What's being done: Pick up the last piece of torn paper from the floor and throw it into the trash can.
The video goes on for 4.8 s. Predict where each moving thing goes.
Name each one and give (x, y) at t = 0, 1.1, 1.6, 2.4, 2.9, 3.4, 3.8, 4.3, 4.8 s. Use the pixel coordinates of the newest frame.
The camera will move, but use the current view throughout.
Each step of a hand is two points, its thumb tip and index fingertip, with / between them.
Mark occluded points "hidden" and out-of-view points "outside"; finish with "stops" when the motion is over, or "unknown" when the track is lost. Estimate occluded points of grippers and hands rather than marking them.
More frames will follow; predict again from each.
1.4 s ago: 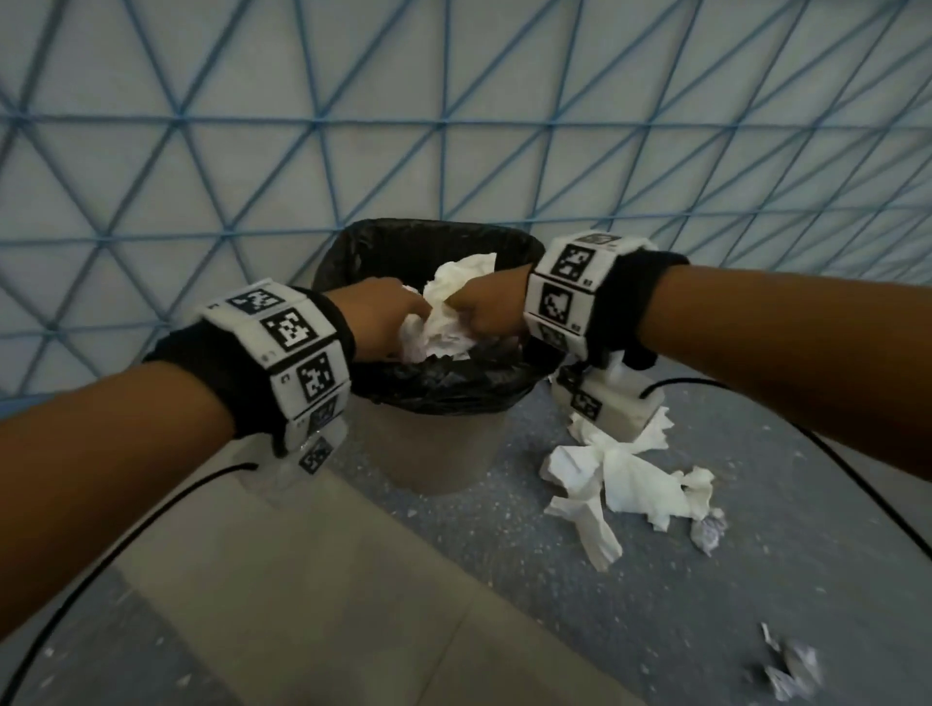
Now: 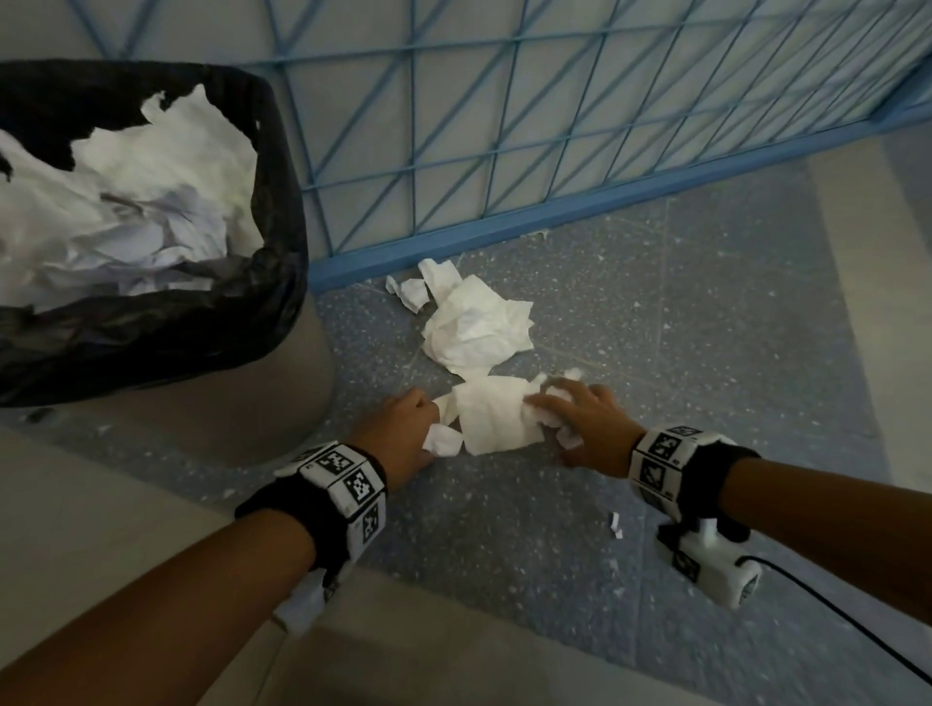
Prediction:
large bunch of torn white paper: (495, 413) (456, 365) (442, 170) (133, 220) (107, 213) (107, 213) (107, 213) (107, 213) hidden
twisted strip of white paper: hidden (499, 456) (516, 454) (516, 454) (516, 454) (513, 438) (453, 330) hidden hidden
small crumpled torn paper piece: (427, 285) (427, 285) (427, 285) (427, 285) (427, 285) (427, 285) (433, 273) (445, 368) outside
left hand: (438, 449)/(435, 423) (454, 403)/(430, 353) (449, 253)/(409, 202) (77, 295)/(90, 277) outside (434, 382)/(450, 344) (438, 318)/(452, 266) (440, 363)/(440, 358) outside
right hand: (554, 446)/(529, 392) (478, 388)/(452, 372) (458, 89)/(473, 58) (154, 279)/(167, 276) (228, 110)/(126, 87) (515, 450)/(506, 417) (439, 324)/(440, 311) (448, 388)/(431, 376) (159, 54)/outside

